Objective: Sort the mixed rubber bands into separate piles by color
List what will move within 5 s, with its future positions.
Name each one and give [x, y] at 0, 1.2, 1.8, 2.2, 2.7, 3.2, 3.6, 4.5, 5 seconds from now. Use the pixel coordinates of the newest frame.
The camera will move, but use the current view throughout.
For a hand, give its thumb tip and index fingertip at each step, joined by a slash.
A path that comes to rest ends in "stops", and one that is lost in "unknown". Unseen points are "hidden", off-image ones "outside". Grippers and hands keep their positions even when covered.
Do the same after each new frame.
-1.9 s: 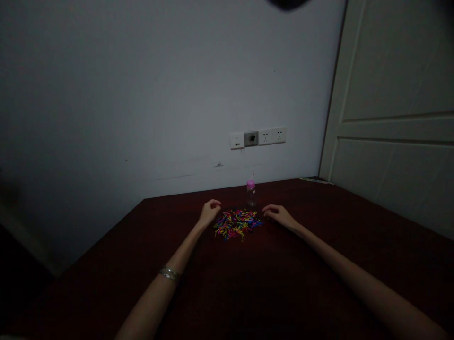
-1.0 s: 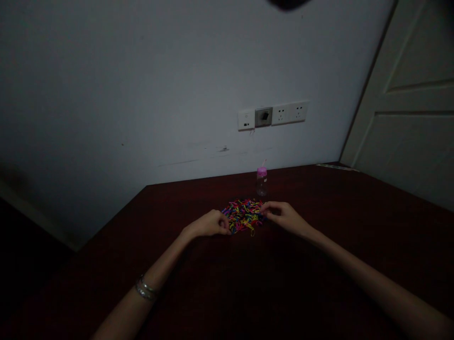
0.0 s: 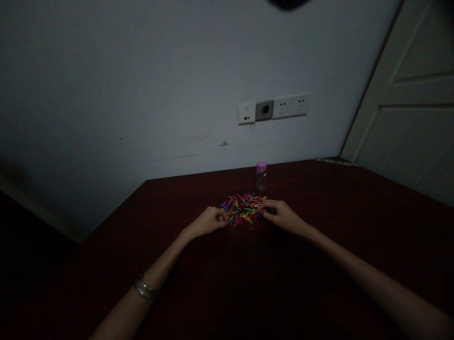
blue rubber band: [227, 223] [221, 237] stops
yellow rubber band: [251, 227] [251, 227] [250, 227] [246, 240] stops
left hand: [226, 225]/[227, 226] [217, 220]/[217, 221] [216, 217]/[216, 219] [217, 217]/[217, 220] [217, 218]/[218, 220] [220, 219]/[221, 221] [239, 222]/[240, 223] [242, 218]/[243, 221] [248, 224]/[249, 226]
right hand: [264, 214]/[257, 215] [256, 229]/[250, 228] [253, 229]/[252, 230] [251, 248]/[249, 247] [246, 238]/[246, 237] [270, 203]/[267, 204] [271, 211]/[267, 211] [260, 216]/[257, 212] [255, 224]/[253, 223]

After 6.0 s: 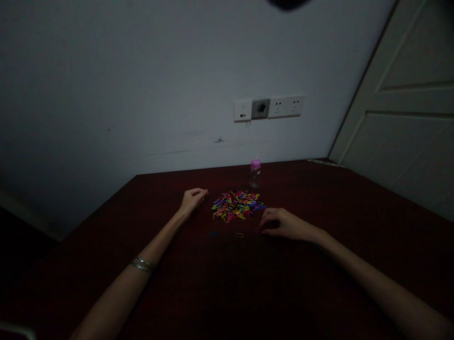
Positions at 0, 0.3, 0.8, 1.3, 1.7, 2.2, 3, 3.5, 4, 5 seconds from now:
black rubber band: hidden hidden hidden [262, 214] [273, 227] [272, 226] hidden hidden hidden hidden
left hand: [208, 190]/[208, 195] [207, 191]/[208, 197] [206, 192]/[208, 197] [205, 192]/[208, 197] [211, 196]/[214, 202] [216, 202]/[219, 205] [237, 209]/[240, 210] [243, 215]/[242, 216] [241, 214]/[242, 216] [239, 206]/[239, 208]
right hand: [265, 234]/[261, 230] [263, 217]/[262, 218] [255, 215]/[256, 216] [265, 213]/[264, 215] [280, 228]/[278, 229] [280, 227]/[273, 226] [273, 207]/[265, 207] [276, 210]/[267, 210] [275, 212]/[267, 211] [255, 210]/[250, 207]

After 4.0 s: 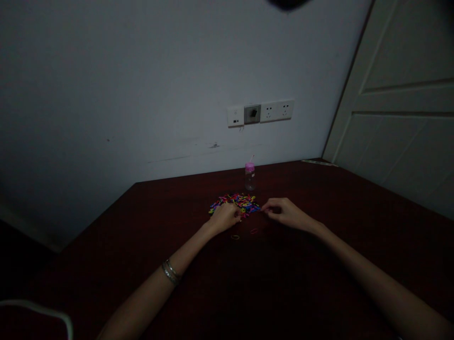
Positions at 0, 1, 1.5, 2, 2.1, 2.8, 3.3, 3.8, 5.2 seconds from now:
red rubber band: hidden [236, 208] [247, 213] [279, 222] [278, 223] stops
left hand: [237, 217]/[238, 219] [234, 209]/[235, 211] [243, 212]/[244, 213] [224, 202]/[225, 204] [222, 201]/[223, 204] [221, 202]/[223, 205] [221, 205]/[222, 208] [224, 210]/[226, 212] [227, 221]/[227, 221]
right hand: [269, 213]/[262, 213] [249, 212]/[245, 209] [253, 212]/[252, 214] [283, 223]/[281, 224] [282, 223]/[279, 224] [282, 226]/[279, 225] [285, 226]/[279, 225] [284, 214]/[278, 214] [278, 211]/[271, 211]

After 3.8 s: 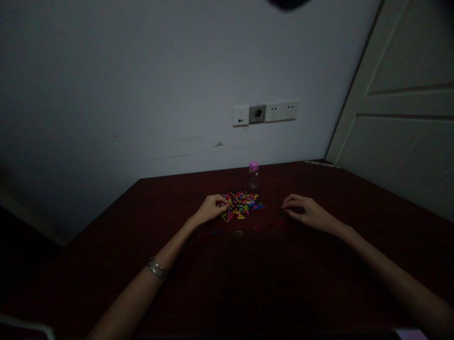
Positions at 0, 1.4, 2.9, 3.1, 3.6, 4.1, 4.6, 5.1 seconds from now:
red rubber band: hidden [231, 217] [267, 213] [267, 213] [281, 219] stops
left hand: [228, 207]/[230, 208] [230, 217]/[230, 217] [262, 214]/[264, 216] [263, 214]/[264, 217] [235, 199]/[236, 200] [225, 195]/[227, 196] [220, 209]/[222, 210] [222, 220]/[225, 220]
right hand: [287, 212]/[281, 211] [281, 209]/[275, 208] [274, 215]/[271, 215] [273, 216]/[270, 215] [285, 217]/[282, 218] [283, 218]/[282, 222] [281, 212]/[281, 214] [280, 212]/[279, 214]

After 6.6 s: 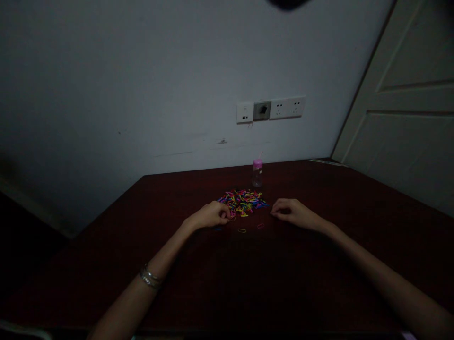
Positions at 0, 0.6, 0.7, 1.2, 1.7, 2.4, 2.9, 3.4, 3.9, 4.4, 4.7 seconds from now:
yellow rubber band: [229, 219] [230, 219] [230, 219] [230, 220] [240, 228] stops
yellow rubber band: [244, 214] [244, 214] [244, 214] [244, 214] [244, 214] [246, 214] [243, 228] stops
left hand: [227, 221]/[230, 221] [228, 219]/[230, 221] [228, 218]/[230, 221] [228, 219]/[229, 222] [234, 229]/[238, 233] [228, 206]/[230, 210] [216, 197]/[219, 200] [219, 194]/[217, 204] [217, 198]/[214, 202] [217, 193]/[216, 209] [223, 208]/[223, 211]
right hand: [274, 214]/[272, 216] [258, 211]/[255, 213] [256, 212]/[253, 214] [256, 216]/[254, 219] [253, 215]/[250, 215] [250, 215]/[249, 217] [249, 228]/[247, 229] [251, 222]/[248, 223] [280, 195]/[276, 195] [280, 198]/[274, 197] [278, 198]/[273, 198]

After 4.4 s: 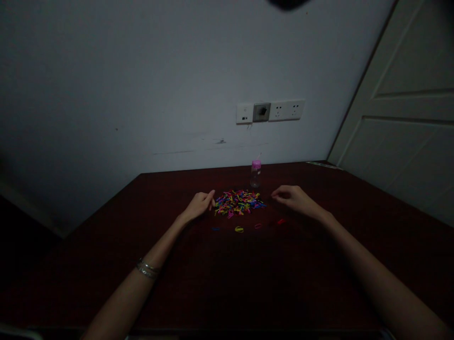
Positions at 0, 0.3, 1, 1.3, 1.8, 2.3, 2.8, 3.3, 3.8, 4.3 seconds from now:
pink rubber band: [231, 214] [231, 214] [230, 215] [229, 215] [229, 212] [233, 207] [241, 218] [255, 215] [257, 225] [256, 226]
left hand: [216, 192]/[214, 208] [221, 207]/[220, 211] [227, 217]/[228, 218] [226, 216]/[228, 219] [226, 215]/[228, 216] [232, 208]/[230, 211] [239, 219]/[237, 222] [221, 202]/[221, 205] stops
right hand: [278, 198]/[272, 198] [276, 199]/[271, 198] [271, 203]/[267, 203] [271, 203]/[267, 203] [271, 203]/[266, 203] [255, 208]/[250, 206] [247, 217]/[245, 219] [259, 215]/[259, 217] [260, 224]/[260, 226] [262, 224]/[260, 223]

